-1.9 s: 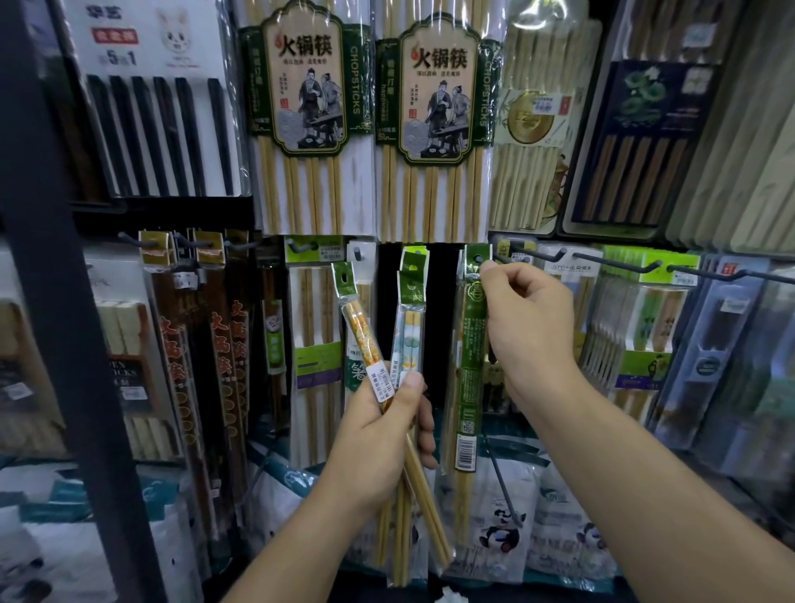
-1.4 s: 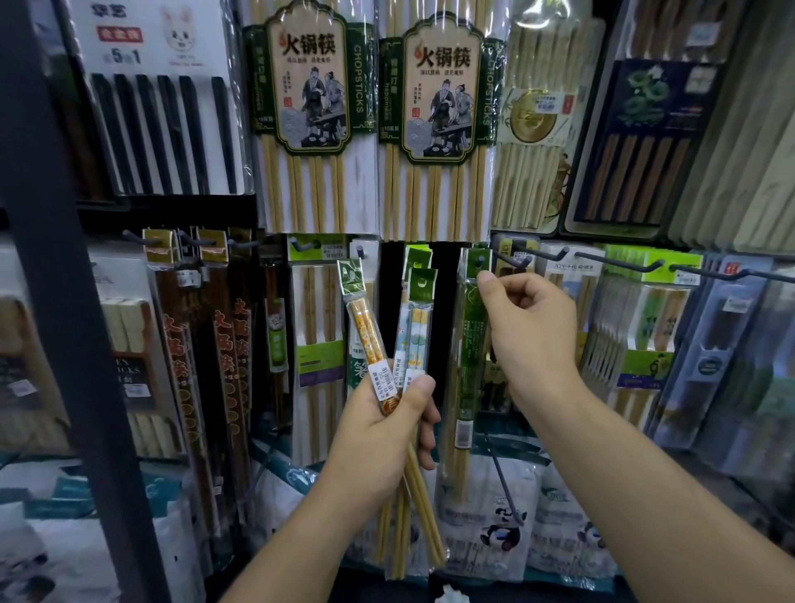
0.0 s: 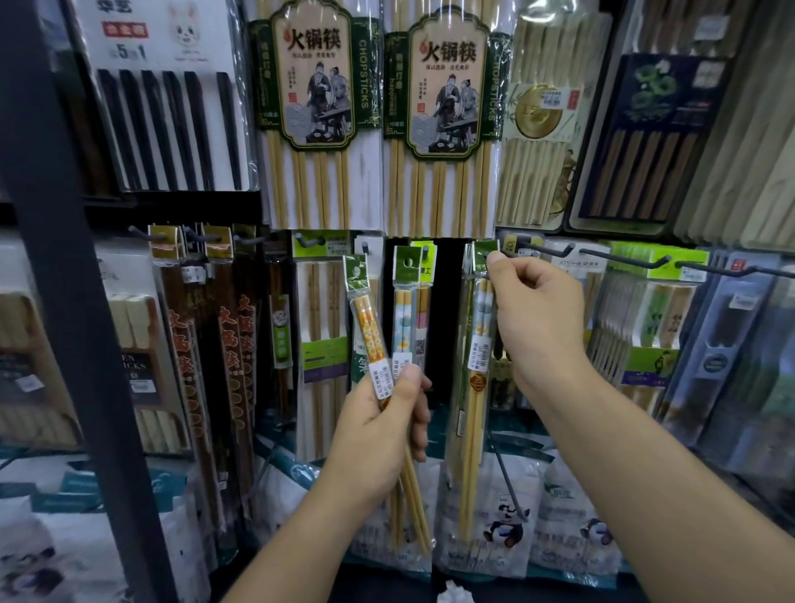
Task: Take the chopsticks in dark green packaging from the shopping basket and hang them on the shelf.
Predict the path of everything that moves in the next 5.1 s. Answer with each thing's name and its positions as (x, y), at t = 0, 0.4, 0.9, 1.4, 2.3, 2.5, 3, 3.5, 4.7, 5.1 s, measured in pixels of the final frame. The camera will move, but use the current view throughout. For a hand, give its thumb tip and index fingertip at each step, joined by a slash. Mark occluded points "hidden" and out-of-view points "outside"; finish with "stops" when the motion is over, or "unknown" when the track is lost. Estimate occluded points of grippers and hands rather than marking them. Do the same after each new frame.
blue-patterned chopstick pack: (476, 388) (477, 364) hidden hidden hidden hidden hidden hidden hidden hidden
blue-patterned chopstick pack: (401, 385) (415, 386) (467, 380) (479, 374) hidden hidden hidden hidden hidden hidden
orange-patterned chopstick pack: (388, 400) (397, 401) (398, 403) (406, 403) (460, 371) (460, 372) (461, 375) (470, 351) (460, 334) (460, 334)
left hand: (415, 366)/(429, 390) (429, 373)/(452, 375) (424, 373)/(449, 373) (415, 362)/(441, 392) (477, 362)/(484, 345) (479, 363)/(477, 355) (483, 369)/(481, 370) (468, 348)/(468, 349) (470, 361)/(437, 327) outside/(357, 602)
right hand: (499, 251)/(484, 283) (495, 264)/(495, 287) (498, 258)/(482, 285) (495, 265)/(493, 303) (492, 255)/(485, 275) (493, 251)/(485, 277) (497, 258)/(491, 291) (496, 289)/(498, 306) (487, 393)/(482, 362) outside

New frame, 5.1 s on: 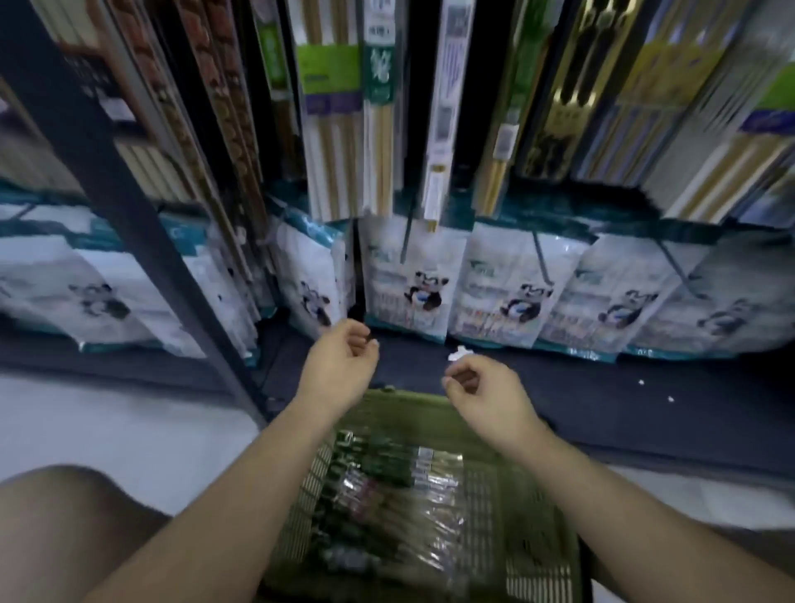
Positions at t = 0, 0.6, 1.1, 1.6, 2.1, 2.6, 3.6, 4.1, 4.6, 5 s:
bunch of green chopstick packs: hidden hidden hidden hidden (392, 492) (332, 464) (295, 456) (296, 456) (308, 462) (322, 458)
left hand: (374, 345)/(373, 342) (304, 455)/(290, 464) (303, 455)/(291, 465) (302, 457)/(291, 466) (305, 461)/(292, 456) (343, 443)/(343, 450) (306, 430)/(304, 442) (308, 430)/(306, 440) (321, 437)/(320, 443) (329, 432)/(336, 434)
right hand: (444, 382)/(447, 385) (395, 561)/(396, 523) (393, 531)/(399, 504) (404, 527)/(401, 515) (392, 510)/(397, 501) (333, 492)/(335, 496) (375, 556)/(384, 538) (378, 558)/(381, 552) (362, 461)/(370, 470) (326, 451)/(332, 446)

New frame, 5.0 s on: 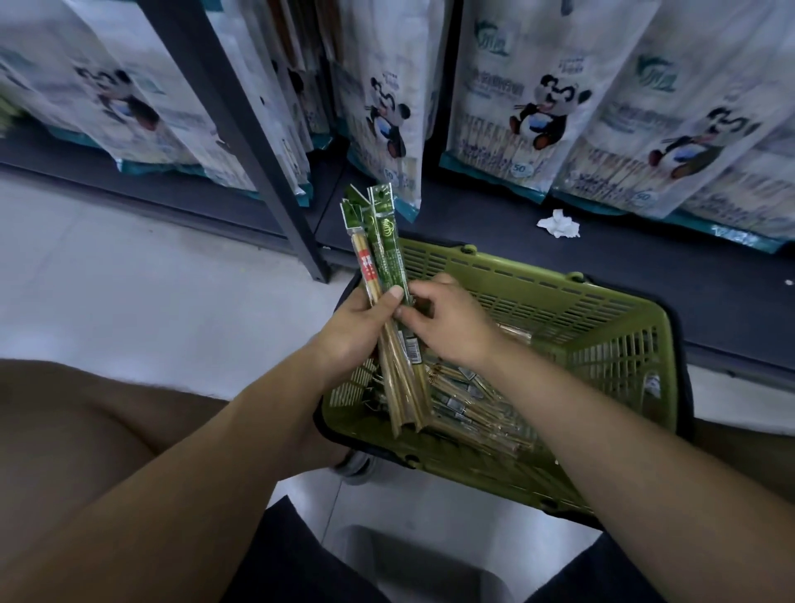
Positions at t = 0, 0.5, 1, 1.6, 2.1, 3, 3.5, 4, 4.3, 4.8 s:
bunch of green chopstick packs: (388, 313) (348, 310) (354, 307) (382, 306) (434, 281) outside hidden hidden hidden hidden
blue-patterned chopstick pack: hidden hidden hidden (431, 288) (460, 252) outside hidden hidden hidden hidden
left hand: (399, 287)/(406, 290) (364, 280)/(363, 294) (369, 281)/(366, 296) (409, 284)/(402, 285) (452, 251)/(455, 253) outside unknown
right hand: (394, 307)/(399, 302) (432, 390)/(434, 372) (435, 427)/(445, 426) (423, 303)/(428, 294) (445, 271)/(464, 290) unknown

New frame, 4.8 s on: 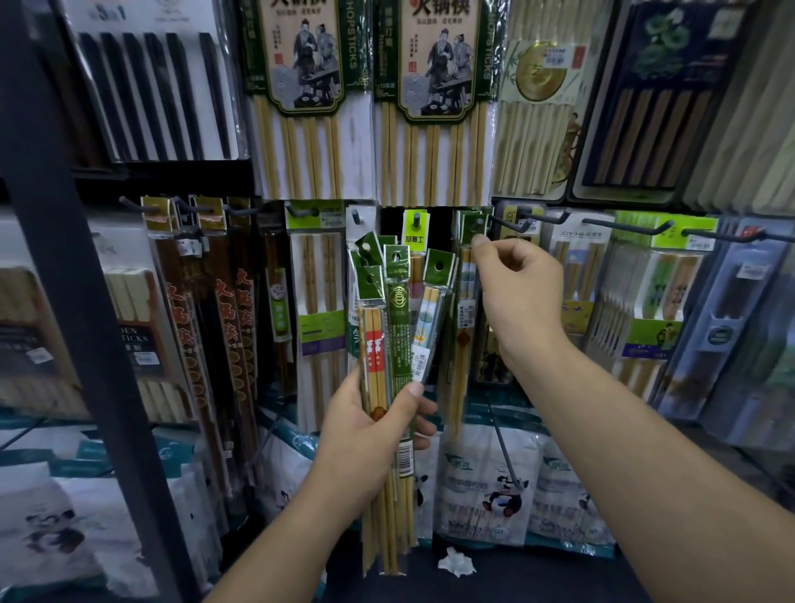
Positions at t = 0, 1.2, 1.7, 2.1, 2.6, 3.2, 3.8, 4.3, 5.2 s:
blue-patterned chopstick pack: (416, 379) (478, 355) (461, 339) (459, 327) (466, 353) hidden hidden hidden hidden
green-backed chopstick pack: hidden (408, 377) (408, 373) (407, 373) (422, 371) (469, 344) (455, 329) (460, 346) hidden
green-backed chopstick pack: hidden hidden hidden hidden hidden (397, 394) (400, 396) (422, 403) (472, 352)
left hand: (414, 383)/(413, 375) (401, 384)/(401, 377) (401, 385)/(400, 377) (400, 385)/(402, 378) (409, 386)/(408, 372) (405, 385)/(404, 380) (414, 388)/(411, 381) (438, 403)/(424, 384) (411, 383)/(414, 396)
right hand: (482, 236)/(471, 258) (491, 230)/(471, 255) (487, 228)/(475, 259) (484, 237)/(487, 261) (450, 263)/(442, 279) (490, 224)/(486, 258) (482, 228)/(472, 253) (433, 279)/(424, 295) (487, 234)/(482, 270)

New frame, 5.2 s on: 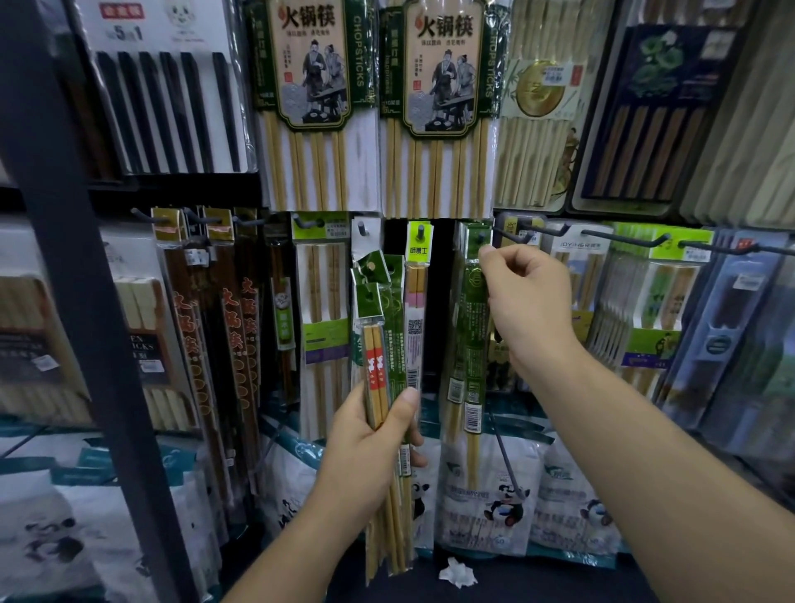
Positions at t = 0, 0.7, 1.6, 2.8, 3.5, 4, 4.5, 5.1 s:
green-backed chopstick pack: (475, 361) (455, 356) hidden hidden hidden hidden hidden hidden
green-backed chopstick pack: (399, 404) (411, 400) (436, 378) (466, 354) (470, 355) (466, 341) hidden hidden
green-backed chopstick pack: hidden hidden hidden (394, 395) (397, 396) (404, 397) (441, 369) (467, 360)
left hand: (416, 391)/(419, 404) (434, 405)/(421, 394) (417, 394)/(415, 387) (411, 388)/(410, 402) (412, 391)/(406, 404) (413, 384)/(418, 403) (411, 387)/(422, 395) (412, 393)/(414, 415)
right hand: (489, 245)/(485, 280) (436, 284)/(430, 306) (458, 274)/(455, 284) (495, 236)/(498, 277) (493, 239)/(495, 286) (480, 256)/(482, 284) (486, 248)/(474, 263) (488, 245)/(485, 277)

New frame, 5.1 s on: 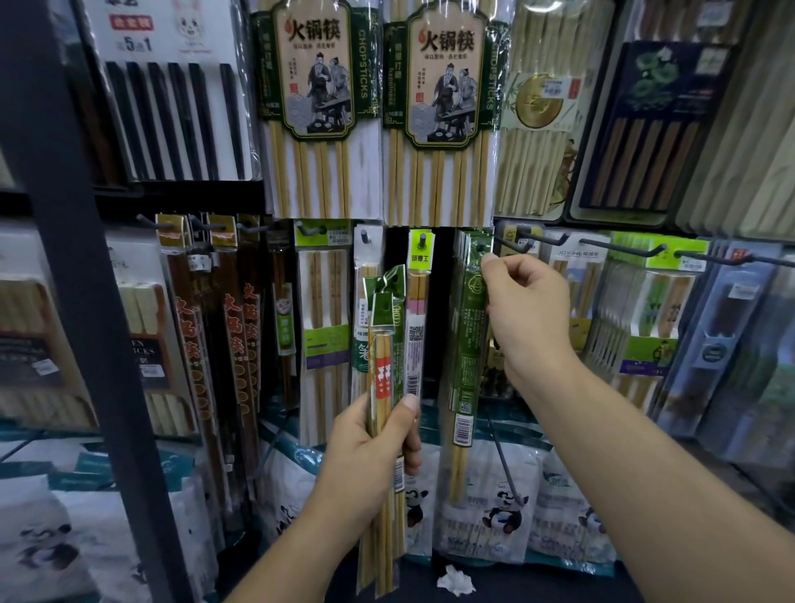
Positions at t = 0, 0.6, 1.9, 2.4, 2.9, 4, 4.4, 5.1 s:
green-backed chopstick pack: (467, 367) (459, 345) hidden hidden hidden hidden hidden hidden
green-backed chopstick pack: (397, 404) (401, 407) (456, 369) (460, 361) (461, 344) hidden hidden hidden
red-labelled chopstick pack: (383, 429) (385, 432) (385, 432) (386, 430) (393, 426) (457, 368) (467, 362) (458, 371)
orange-patterned chopstick pack: hidden hidden hidden hidden (383, 420) (389, 412) (396, 419) (413, 402)
left hand: (414, 400)/(414, 421) (416, 398)/(414, 411) (411, 398)/(410, 415) (417, 396)/(407, 412) (403, 387)/(409, 408) (394, 389)/(417, 401) (404, 393)/(424, 402) (405, 390)/(428, 405)
right hand: (489, 254)/(485, 285) (485, 253)/(480, 272) (490, 250)/(478, 271) (496, 248)/(486, 278) (484, 249)/(479, 275) (487, 247)/(473, 264) (487, 251)/(473, 279) (444, 285)/(433, 303)

